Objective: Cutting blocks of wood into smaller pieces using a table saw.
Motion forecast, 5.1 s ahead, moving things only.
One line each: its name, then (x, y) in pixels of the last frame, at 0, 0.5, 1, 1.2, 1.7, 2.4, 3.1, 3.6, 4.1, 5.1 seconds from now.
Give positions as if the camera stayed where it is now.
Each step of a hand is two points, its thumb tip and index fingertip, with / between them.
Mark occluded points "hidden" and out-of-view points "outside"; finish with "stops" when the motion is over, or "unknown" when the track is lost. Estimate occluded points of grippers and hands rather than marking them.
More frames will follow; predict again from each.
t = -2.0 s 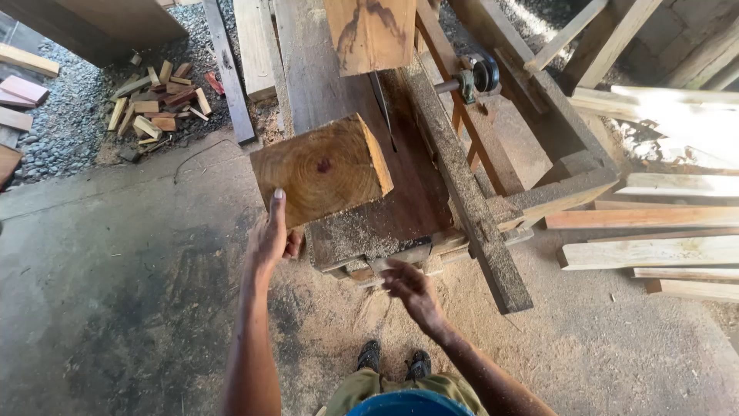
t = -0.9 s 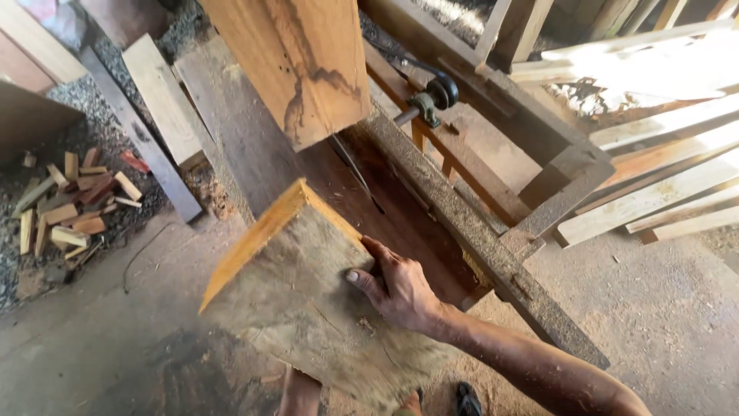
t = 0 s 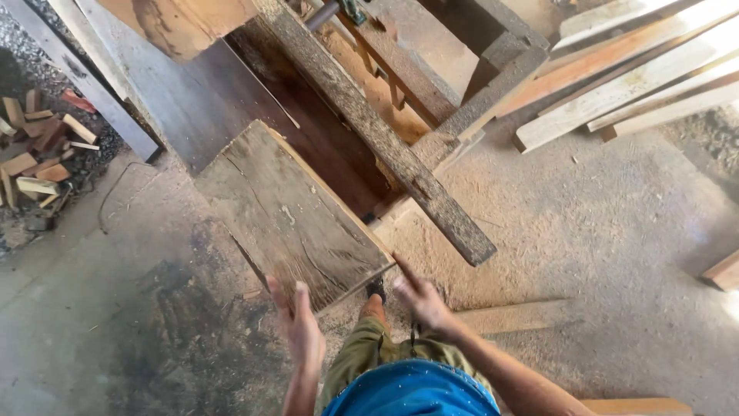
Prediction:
thick rectangular wood block: (291, 216) (289, 200) (283, 193) (275, 206) (265, 202) (247, 215) (351, 226) (333, 241) (329, 218) (320, 181)
left hand: (295, 283)/(260, 274) (279, 253)/(249, 248) (278, 246)/(266, 244) (270, 254)/(268, 250) (236, 243)/(244, 241) (226, 264)/(238, 260) (320, 264)/(323, 259) (314, 260)/(298, 265) (303, 234)/(290, 233) (281, 178)/(269, 182)
right hand: (399, 267)/(395, 248) (385, 293)/(396, 256) (381, 281)/(386, 251) (372, 251)/(380, 219) (327, 247)/(338, 209) (325, 265)/(331, 256) (418, 288)/(437, 263) (438, 311)/(425, 304) (404, 305)/(403, 272) (391, 250)/(397, 237)

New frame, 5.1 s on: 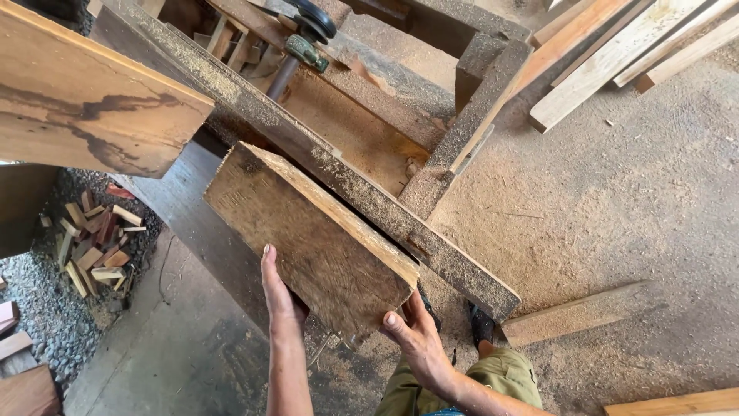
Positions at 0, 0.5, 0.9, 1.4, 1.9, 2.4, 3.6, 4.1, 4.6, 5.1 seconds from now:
thick rectangular wood block: (312, 243) (305, 232) (301, 230) (292, 223) (310, 217) (308, 211) (304, 205) (357, 205) (331, 205) (246, 193)
left hand: (271, 250)/(267, 246) (264, 241)/(261, 240) (260, 241)/(260, 236) (255, 234)/(254, 232) (266, 226)/(269, 216) (268, 220)/(273, 209) (264, 209)/(269, 200) unknown
right hand: (393, 315)/(406, 283) (384, 306)/(397, 275) (382, 302)/(387, 271) (377, 293)/(385, 265) (390, 275)/(395, 260) (388, 269)/(411, 260) (371, 260)/(386, 243) (361, 236)/(373, 206) (344, 233)/(347, 202) (315, 214)/(309, 179)

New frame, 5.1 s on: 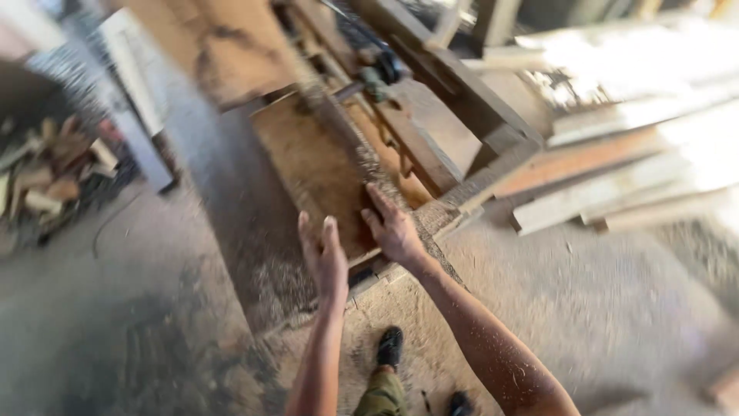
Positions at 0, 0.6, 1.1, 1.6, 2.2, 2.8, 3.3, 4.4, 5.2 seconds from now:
left hand: (327, 219)/(301, 212) (313, 217)/(287, 220) (314, 209)/(289, 211) (308, 210)/(291, 210) (303, 207)/(299, 207) (302, 205)/(297, 205) (301, 204)/(299, 204) (299, 200)/(298, 201) (299, 196)/(298, 196)
right hand: (363, 214)/(369, 186) (348, 212)/(355, 182) (351, 202)/(357, 174) (414, 253)/(429, 223) (422, 300)/(440, 252) (424, 300)/(442, 253) stops

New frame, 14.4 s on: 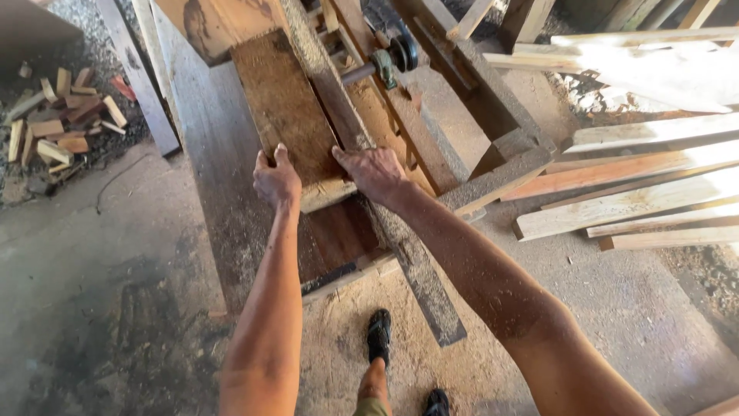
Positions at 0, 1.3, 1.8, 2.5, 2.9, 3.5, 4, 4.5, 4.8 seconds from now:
thick rectangular wood block: (291, 118) (288, 113) (288, 116) (288, 117) (279, 110) (281, 110) (283, 108) (301, 100) (296, 99)
left hand: (277, 146)/(279, 153) (276, 143)/(270, 147) (274, 142)/(277, 152) (274, 144)/(252, 143) (267, 135)/(262, 133) (269, 137)/(259, 135) (271, 133)/(258, 133) (277, 128)/(275, 126) (276, 127)/(273, 125)
right hand: (361, 163)/(335, 143) (353, 157)/(332, 139) (353, 159)/(333, 141) (349, 155)/(330, 136) (348, 156)/(329, 137) (353, 152)/(329, 133) (350, 148)/(328, 131) (345, 145)/(352, 143) (344, 145)/(343, 135)

